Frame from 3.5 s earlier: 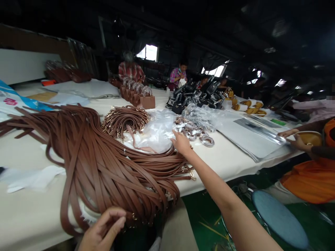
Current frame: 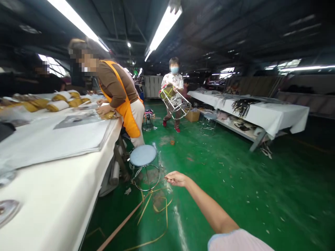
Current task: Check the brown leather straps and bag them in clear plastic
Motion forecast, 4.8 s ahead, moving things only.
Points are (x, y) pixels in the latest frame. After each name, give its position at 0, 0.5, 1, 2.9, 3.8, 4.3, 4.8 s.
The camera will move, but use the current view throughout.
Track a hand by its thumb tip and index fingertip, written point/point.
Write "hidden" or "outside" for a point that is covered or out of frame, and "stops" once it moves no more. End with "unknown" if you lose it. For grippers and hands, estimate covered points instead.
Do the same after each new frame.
long brown leather strap: (126, 221) outside hidden hidden hidden outside hidden

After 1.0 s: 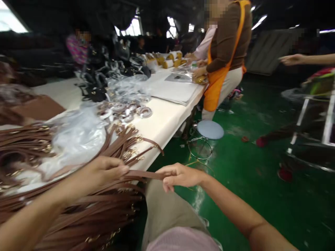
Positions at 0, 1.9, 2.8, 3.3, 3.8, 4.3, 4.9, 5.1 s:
long brown leather strap: (146, 174) hidden (140, 171) (152, 167) (150, 177) (131, 190) (126, 207) (129, 205)
short brown strap with gold buckle: hidden (7, 136) (28, 142) (122, 191) (131, 201) (119, 209) (126, 221) (131, 215)
left hand: (129, 172)/(120, 185) (24, 142)/(25, 140) outside (109, 205)/(118, 184) (130, 204)/(135, 198) (121, 208)/(122, 198) (122, 211)/(126, 201) (130, 211)/(131, 202)

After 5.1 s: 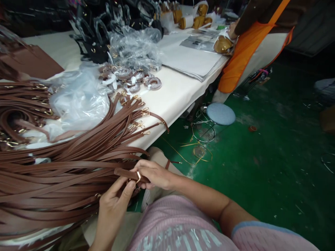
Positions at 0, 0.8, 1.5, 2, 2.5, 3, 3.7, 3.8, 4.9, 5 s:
long brown leather strap: (133, 176) (138, 172) (129, 170) (135, 172) (154, 167) (165, 156) (164, 158) (164, 158) (164, 172) (166, 186)
short brown strap with gold buckle: (136, 185) (129, 176) (107, 177) (127, 178) (137, 177) (146, 177) (147, 175) stops
left hand: (135, 181)/(135, 173) (124, 169)/(127, 165) (104, 172)/(107, 168) (127, 177)/(127, 167) (148, 175)/(150, 169) (145, 175)/(147, 167) (151, 174)/(148, 169) (150, 174)/(148, 169) (153, 173)/(147, 164) (153, 173)/(147, 164)
right hand: (133, 170)/(133, 175) (148, 169)/(141, 179) (151, 168)/(147, 168) (146, 166)/(146, 169) (143, 168)/(143, 170) (158, 161)/(152, 165) (152, 167)/(154, 172) (151, 168)/(154, 173) (151, 175)/(152, 176) (153, 177)/(153, 177)

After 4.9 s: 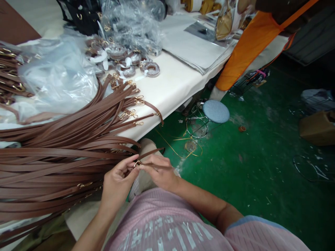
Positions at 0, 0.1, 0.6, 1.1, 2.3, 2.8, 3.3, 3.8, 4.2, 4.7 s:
long brown leather strap: (154, 166) (156, 180) (158, 198) (146, 211) (142, 227) (160, 182) (159, 193) (152, 222) (163, 218) (157, 177)
short brown strap with gold buckle: (136, 165) (137, 166) (140, 174) (146, 180) (150, 193) (147, 191) (148, 197) stops
left hand: (142, 166)/(137, 156) (143, 166)/(137, 156) (142, 177)/(139, 167) (149, 185)/(146, 176) (154, 193)/(151, 186) (150, 193)/(148, 185) (151, 198)/(149, 191) (149, 198)/(149, 191) (148, 198)/(150, 191) (152, 198)/(149, 191)
right hand: (141, 168)/(142, 169) (142, 171)/(142, 171) (145, 184)/(144, 183) (149, 189)/(147, 192) (152, 201)/(158, 208) (151, 193)/(151, 195) (150, 202)/(153, 205) (151, 204)/(154, 211) (152, 204)/(150, 209) (152, 190)/(156, 194)

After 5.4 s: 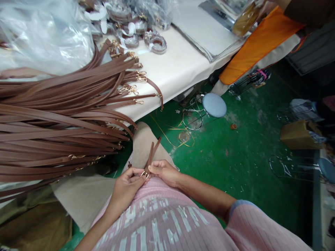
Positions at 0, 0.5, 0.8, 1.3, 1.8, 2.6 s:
long brown leather strap: (150, 156) (153, 157) (144, 195) (122, 206) (135, 174) (143, 161)
short brown strap with gold buckle: (144, 174) (142, 175) (136, 179) (137, 176) (145, 165) (116, 169)
left hand: (148, 175)/(144, 174) (147, 176)/(143, 173) (138, 174)/(138, 170) (140, 173)/(136, 167) (137, 164)/(139, 162) (114, 174)/(119, 166)
right hand: (149, 168)/(149, 173) (145, 176)/(147, 180) (141, 179)/(139, 179) (141, 172)/(136, 168) (149, 164)/(143, 160) (157, 156)/(156, 156)

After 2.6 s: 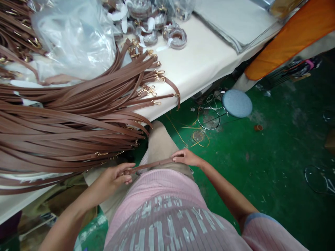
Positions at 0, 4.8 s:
long brown leather strap: (160, 163) (189, 119)
short brown strap with gold buckle: (135, 169) (193, 129)
left hand: (134, 174)/(137, 166) (89, 55)/(60, 30)
right hand: (173, 158)/(172, 158) (192, 131)/(177, 138)

